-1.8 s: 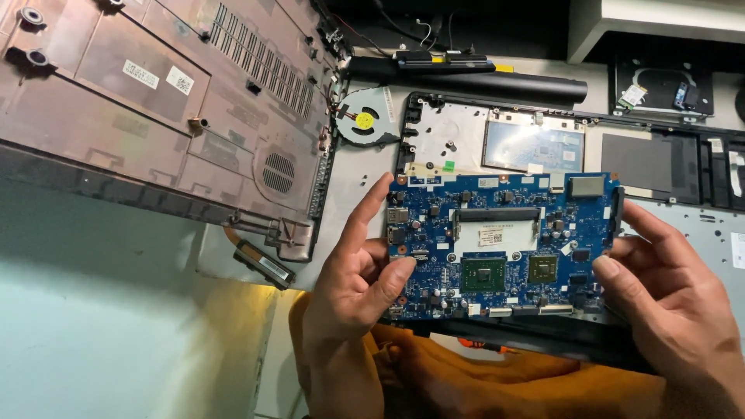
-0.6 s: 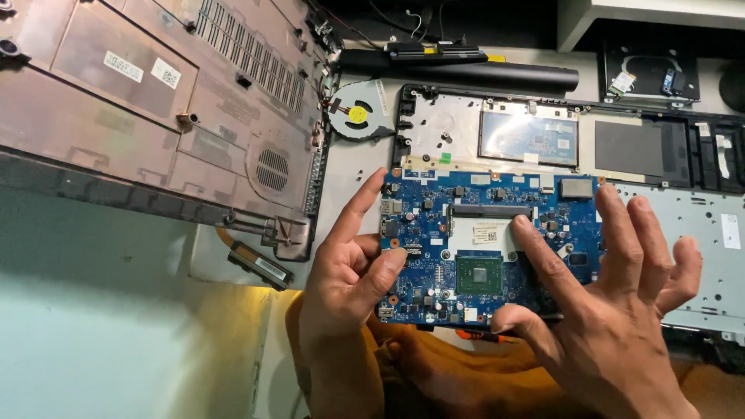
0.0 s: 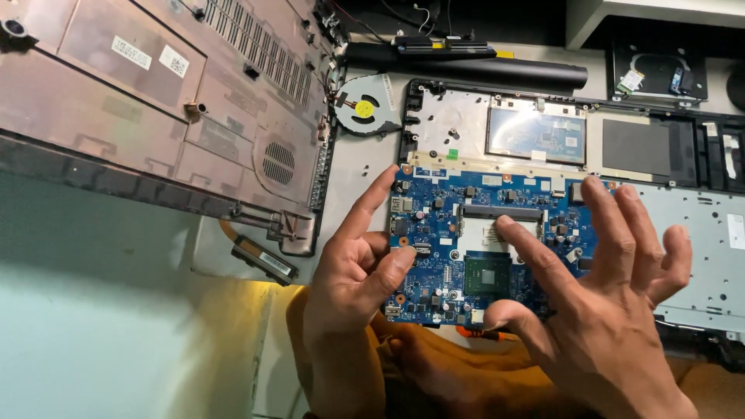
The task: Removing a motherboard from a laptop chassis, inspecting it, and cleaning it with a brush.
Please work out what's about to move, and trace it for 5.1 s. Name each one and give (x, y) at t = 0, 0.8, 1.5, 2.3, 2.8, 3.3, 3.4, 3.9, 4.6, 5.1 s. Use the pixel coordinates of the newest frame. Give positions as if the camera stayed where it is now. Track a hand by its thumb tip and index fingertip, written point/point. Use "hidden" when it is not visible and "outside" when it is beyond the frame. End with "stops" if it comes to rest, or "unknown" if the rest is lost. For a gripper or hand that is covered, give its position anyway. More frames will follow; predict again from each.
blue laptop motherboard: (503, 248) (501, 248) (526, 247) (531, 257) (519, 248) (525, 246) (528, 252) (530, 259) (526, 249) (532, 245)
left hand: (404, 262)/(391, 177) (403, 261)/(392, 174) (411, 270)/(391, 181) (412, 276)/(397, 182) (408, 274)/(397, 178) (412, 264)/(403, 173) (410, 258)/(408, 179) (412, 253)/(412, 188) (408, 254)/(410, 182) (421, 287)/(418, 186)
right hand: (490, 307)/(508, 227) (512, 316)/(524, 236) (628, 278)/(685, 196) (594, 242)/(660, 162) (605, 213)/(644, 147) (624, 252)/(607, 206) (629, 249)/(617, 201) (622, 245)/(610, 183) (623, 237)/(611, 190) (633, 235)/(623, 185)

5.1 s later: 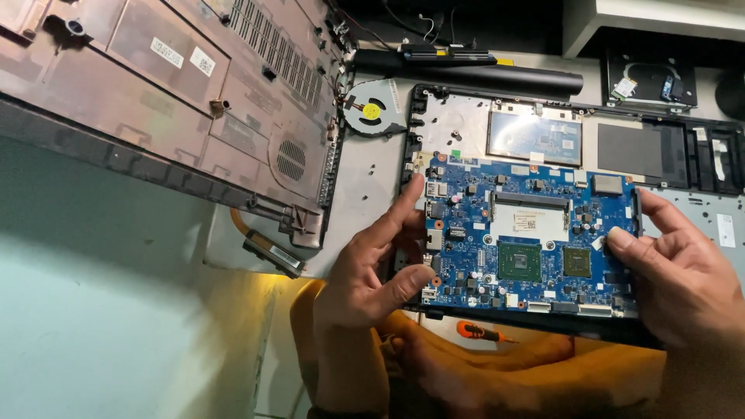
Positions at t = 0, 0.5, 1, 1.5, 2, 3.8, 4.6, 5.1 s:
blue laptop motherboard: (530, 240) (627, 256) (612, 145) (602, 120) (586, 130) (612, 120) (633, 78) (634, 80)
left hand: (427, 277)/(423, 183) (469, 270)/(473, 230) (553, 81)/(551, 97) (529, 88)/(536, 66) (516, 139)/(530, 109) (507, 150)/(529, 127) (550, 122)/(572, 94) (556, 127)/(584, 89)
right hand: (624, 231)/(613, 186) outside/(703, 182) (720, 137)/(718, 204) (696, 116)/(665, 121) (696, 119)/(647, 123) outside (602, 162)/(595, 133) (604, 166)/(600, 139)

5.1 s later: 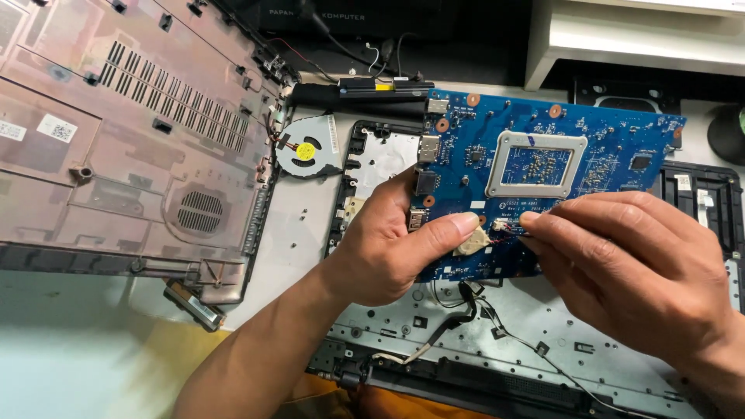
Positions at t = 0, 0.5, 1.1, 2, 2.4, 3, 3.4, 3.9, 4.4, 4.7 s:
blue laptop motherboard: (541, 184) (539, 187) (536, 178) (542, 187) (538, 178) (546, 175) (556, 167) (557, 168) (555, 168) (551, 164)
left hand: (464, 228)/(492, 188) (471, 230)/(503, 187) (456, 221)/(477, 185) (468, 233)/(501, 192) (459, 223)/(477, 193) (472, 235)/(498, 182) (478, 242)/(500, 186) (479, 241)/(500, 186) (480, 246)/(503, 182) (478, 246)/(450, 176)
right hand: (545, 249)/(534, 225) (532, 244)/(529, 222) (564, 229)/(564, 212) (537, 237)/(530, 222) (561, 235)/(562, 218) (549, 243)/(543, 217) (538, 256)/(544, 224) (546, 261)/(552, 229) (538, 257)/(541, 235) (525, 247)/(511, 229)

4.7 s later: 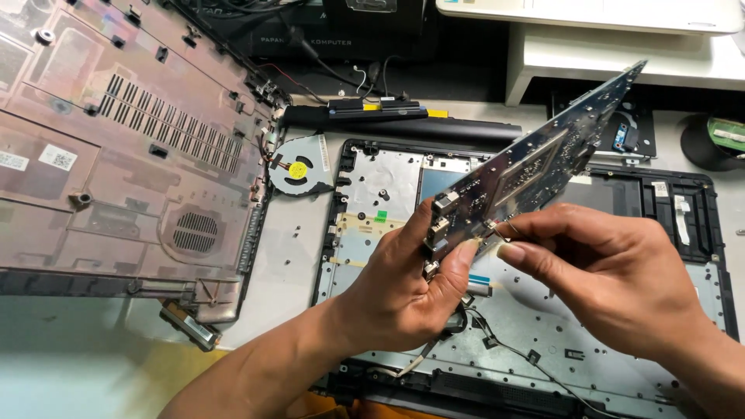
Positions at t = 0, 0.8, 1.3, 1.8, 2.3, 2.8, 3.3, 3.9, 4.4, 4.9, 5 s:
blue laptop motherboard: (530, 180) (532, 176) (535, 180) (544, 181) (532, 166) (506, 160) (511, 157) (502, 151) (529, 188) (527, 190) (527, 194)
black tweezers: (527, 242) (544, 248) (540, 245) hidden hidden hidden hidden hidden outside outside outside
left hand: (467, 259)/(434, 194) (467, 257)/(478, 210) (465, 264)/(481, 223) (469, 268)/(478, 225) (465, 261)/(476, 228) (464, 260)/(470, 225) (471, 262)/(469, 209) (454, 240)/(451, 189) (455, 248)/(462, 203) stops
right hand: (513, 259)/(498, 242) (533, 270)/(525, 254) (529, 271)/(522, 264) (533, 266)/(522, 262) (513, 256)/(500, 250) (499, 248)/(485, 227) (500, 243)/(484, 223) (559, 261)/(561, 226) outside outside outside

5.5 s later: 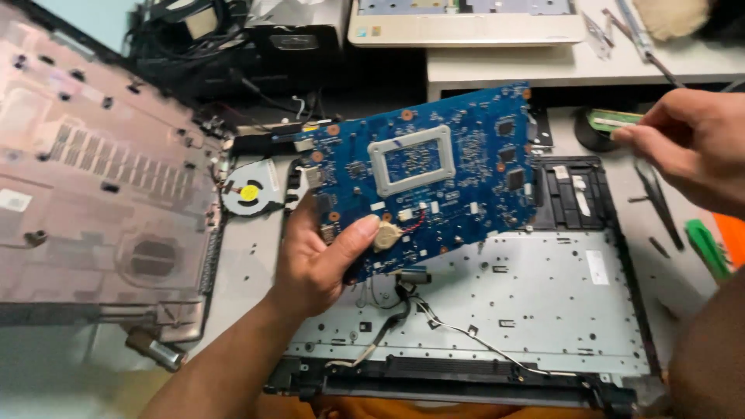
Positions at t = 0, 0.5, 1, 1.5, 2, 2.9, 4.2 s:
blue laptop motherboard: (421, 178) (422, 187) (418, 182) (423, 184) (433, 189) (455, 187) (427, 177)
left hand: (368, 231)/(370, 187) (363, 239)/(367, 214) (368, 238)/(374, 200) (374, 244)/(378, 195) (381, 245)/(386, 189) (338, 241)/(343, 215) (391, 251)/(401, 239)
right hand: (624, 138)/(640, 144) (596, 366)/(612, 358) (461, 245)/(446, 212) (450, 249)/(438, 231) (463, 249)/(435, 239) (542, 255)/(575, 190) (441, 232)/(455, 220)

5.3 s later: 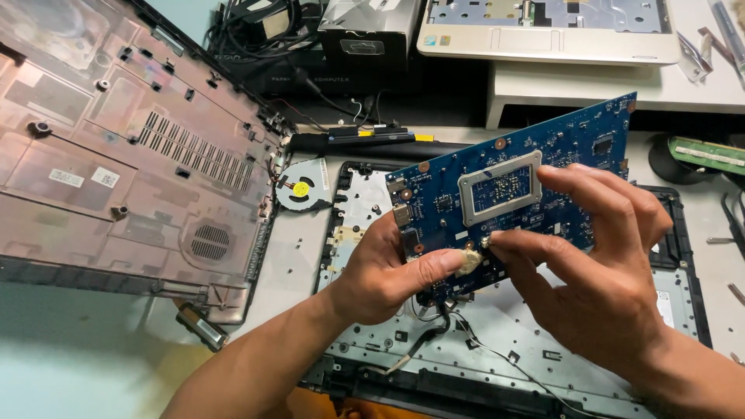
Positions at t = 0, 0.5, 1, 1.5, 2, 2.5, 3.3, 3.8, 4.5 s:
blue laptop motherboard: (510, 200) (507, 201) (510, 204) (509, 205) (511, 209) (517, 211) (505, 197) (507, 207) (482, 177)
left hand: (453, 262)/(464, 240) (451, 263)/(463, 237) (453, 265)/(467, 236) (453, 265)/(460, 246) (457, 267)/(464, 245) (456, 267)/(467, 242) (454, 264)/(469, 229) (456, 268)/(472, 232) (434, 254)/(435, 207)
right hand: (501, 251)/(499, 244) (501, 258)/(492, 245) (503, 263)/(504, 252) (499, 257)/(505, 252) (499, 258)/(512, 253) (508, 260)/(513, 256) (502, 257)/(497, 248) (501, 255)/(504, 251) (533, 269)/(550, 221)

